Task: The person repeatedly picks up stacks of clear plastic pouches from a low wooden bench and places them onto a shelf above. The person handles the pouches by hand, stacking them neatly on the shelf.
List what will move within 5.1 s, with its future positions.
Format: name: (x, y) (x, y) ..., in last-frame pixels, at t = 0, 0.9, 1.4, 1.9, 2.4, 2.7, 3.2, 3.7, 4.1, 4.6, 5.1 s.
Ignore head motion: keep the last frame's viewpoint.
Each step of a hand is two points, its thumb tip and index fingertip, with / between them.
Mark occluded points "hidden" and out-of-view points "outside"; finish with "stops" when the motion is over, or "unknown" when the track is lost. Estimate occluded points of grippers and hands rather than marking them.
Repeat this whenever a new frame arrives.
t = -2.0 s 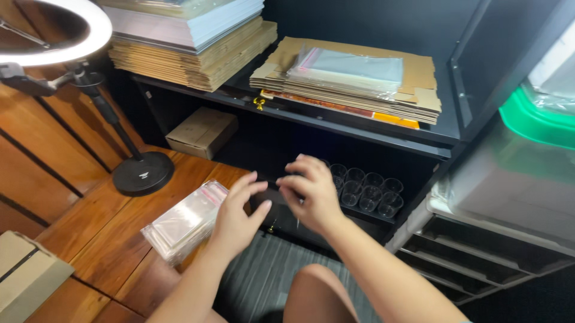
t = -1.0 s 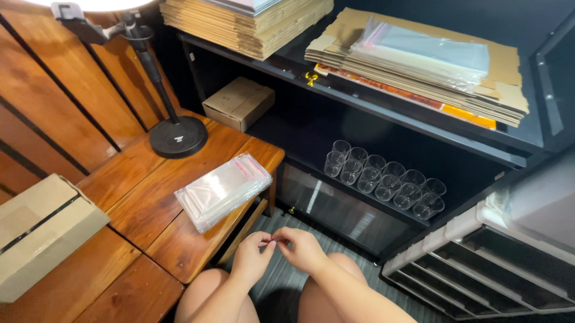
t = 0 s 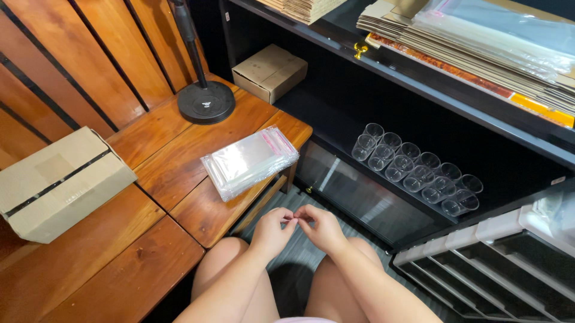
pack of clear plastic pouches with pink strip: (252, 160) (252, 160) (252, 160) (250, 160) (253, 161) (253, 163) (255, 167) (297, 134) (410, 43) outside (525, 1)
left hand: (295, 221)/(293, 219) (264, 196)/(266, 194) (241, 190)/(231, 170) (238, 203)/(234, 183) (231, 198)/(230, 186) (231, 196)/(230, 185) (228, 195)/(227, 184) (260, 163)/(254, 149) (349, 64)/(349, 53) outside outside
right hand: (296, 221)/(295, 217) (300, 195)/(298, 191) (279, 170)/(276, 148) (287, 172)/(282, 162) (288, 178)/(289, 161) (283, 178)/(282, 165) (287, 182)/(288, 171) (335, 154)/(339, 143) (463, 79)/(471, 68) outside (560, 34)/(571, 24)

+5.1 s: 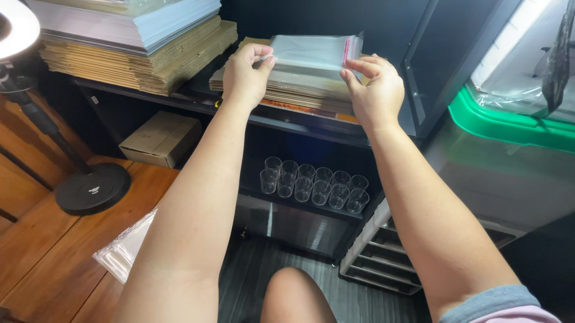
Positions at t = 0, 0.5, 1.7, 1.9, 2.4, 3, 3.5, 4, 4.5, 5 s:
pack of clear plastic pouches with pink strip: (314, 53) (314, 64) (312, 68) stops
left hand: (272, 59)/(273, 53) (273, 67)/(273, 63) (220, 214)/(220, 203) (208, 252)/(211, 247) (214, 277)/(218, 272) (222, 283)/(224, 280) (218, 285)/(224, 278) (221, 288)/(221, 275) (218, 283)/(219, 273) (142, 277)/(124, 266)
right hand: (343, 71)/(346, 63) (341, 79)/(344, 74) (273, 163)/(270, 153) (242, 208)/(238, 205) (223, 271)/(221, 267) (222, 283)/(221, 279) (222, 276)/(218, 274) (220, 274)/(216, 271) (217, 273)/(213, 270) (199, 228)/(191, 212)

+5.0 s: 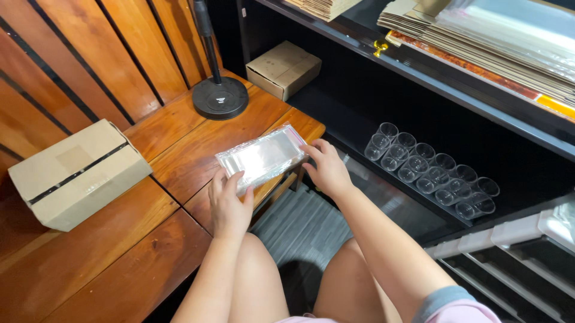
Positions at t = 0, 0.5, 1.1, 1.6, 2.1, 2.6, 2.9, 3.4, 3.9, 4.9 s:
long pack of clear plastic pouches with pink strip: (263, 156) (262, 158) (266, 164) (275, 168) (306, 149) (405, 73) (501, 3) outside (550, 1) (535, 14)
left hand: (251, 189)/(242, 174) (246, 193)/(239, 174) (242, 197)/(239, 182) (246, 196)/(244, 182) (274, 178)/(263, 162) (341, 103)/(332, 78) (411, 35)/(407, 6) outside outside outside
right hand: (304, 166)/(302, 149) (300, 165)/(294, 153) (304, 174)/(302, 163) (314, 178)/(315, 166) (348, 162)/(352, 147) (464, 103)/(478, 86) (562, 53)/outside outside outside outside

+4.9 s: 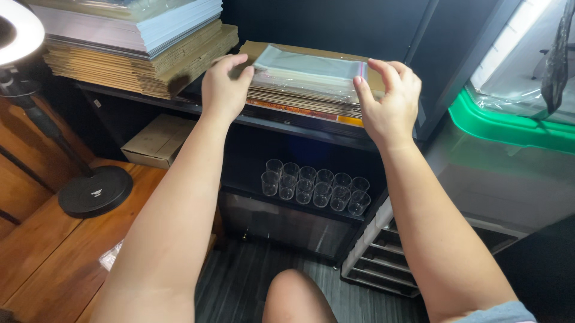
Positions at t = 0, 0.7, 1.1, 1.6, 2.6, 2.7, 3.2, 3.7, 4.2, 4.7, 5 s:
left hand: (250, 68)/(248, 57) (217, 250)/(221, 242) (213, 277)/(217, 270) (219, 283)/(221, 282) (224, 287)/(221, 286) (221, 289)/(222, 284) (223, 288)/(223, 281) (222, 286)/(222, 280) (150, 277)/(151, 275) (145, 287)/(123, 266) (144, 288)/(128, 270)
right hand: (358, 79)/(368, 64) (239, 227)/(236, 222) (223, 273)/(218, 272) (220, 285)/(222, 284) (222, 288)/(224, 285) (224, 285)/(223, 283) (225, 281)/(224, 280) (221, 280)/(220, 279) (207, 236)/(200, 230) (199, 232)/(186, 213) (199, 232)/(190, 219)

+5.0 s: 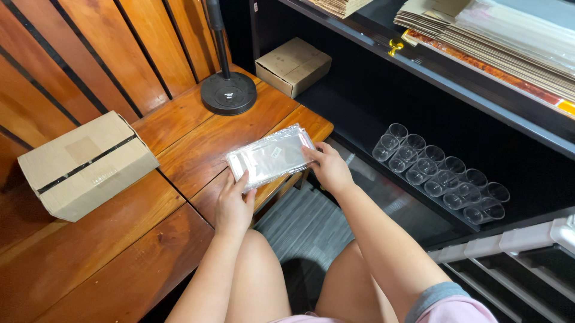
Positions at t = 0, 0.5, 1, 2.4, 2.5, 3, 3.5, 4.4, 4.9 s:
pack of clear plastic pouches with white label: (270, 157) (276, 170) (289, 176) outside outside outside outside (574, 18) (574, 18)
left hand: (255, 192)/(248, 171) (254, 197)/(248, 179) (259, 199)/(254, 182) outside outside outside (498, 0)/outside (452, 31)/(463, 10) (344, 193)/(351, 186)
right hand: (308, 165)/(303, 150) (313, 183)/(311, 165) (323, 190)/(327, 173) outside outside outside outside outside (374, 177)/(374, 172)

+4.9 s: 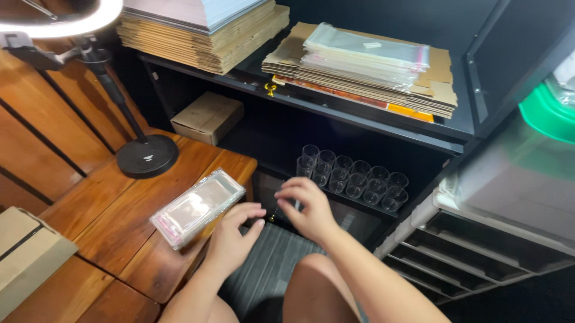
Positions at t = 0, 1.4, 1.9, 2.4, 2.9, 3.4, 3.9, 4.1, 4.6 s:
pack of clear plastic pouches with pink end: (198, 208) (198, 208) (198, 208) (198, 208) (198, 208) (198, 208) (198, 208) (198, 208) (177, 209)
left hand: (260, 221)/(265, 213) (253, 261)/(254, 258) (253, 262)/(255, 258) (250, 261)/(255, 258) (253, 262)/(256, 257) (250, 259)/(253, 256) (186, 239)/(180, 233) (187, 243)/(160, 223) (186, 247)/(174, 231)
right hand: (279, 200)/(277, 196) (254, 258)/(252, 253) (254, 258)/(252, 252) (255, 256)/(253, 251) (255, 257)/(253, 252) (257, 253)/(255, 249) (240, 208)/(234, 189) (236, 207)/(224, 184) (235, 203)/(227, 191)

